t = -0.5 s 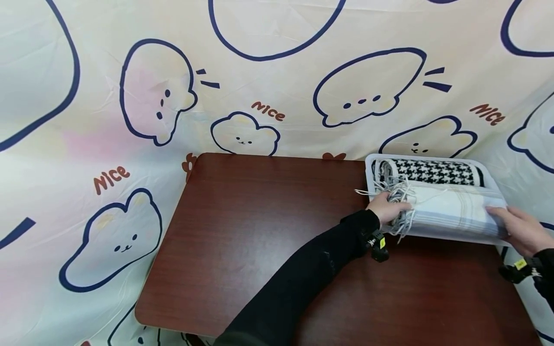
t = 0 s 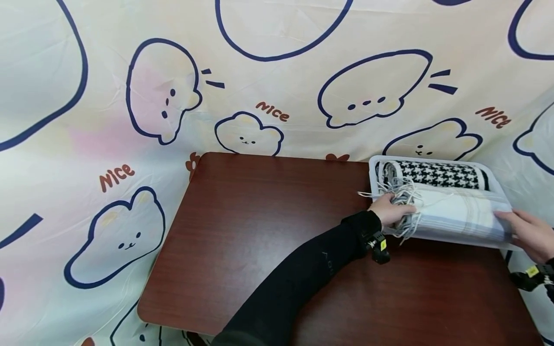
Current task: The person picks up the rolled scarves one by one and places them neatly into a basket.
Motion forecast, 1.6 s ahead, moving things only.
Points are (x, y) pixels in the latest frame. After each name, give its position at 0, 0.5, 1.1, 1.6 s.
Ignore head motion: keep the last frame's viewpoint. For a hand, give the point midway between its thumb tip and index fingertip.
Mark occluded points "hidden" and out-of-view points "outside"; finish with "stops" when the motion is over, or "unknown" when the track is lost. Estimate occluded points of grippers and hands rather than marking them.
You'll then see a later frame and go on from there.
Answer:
left hand: (415, 200) (410, 195) (395, 188) (380, 181)

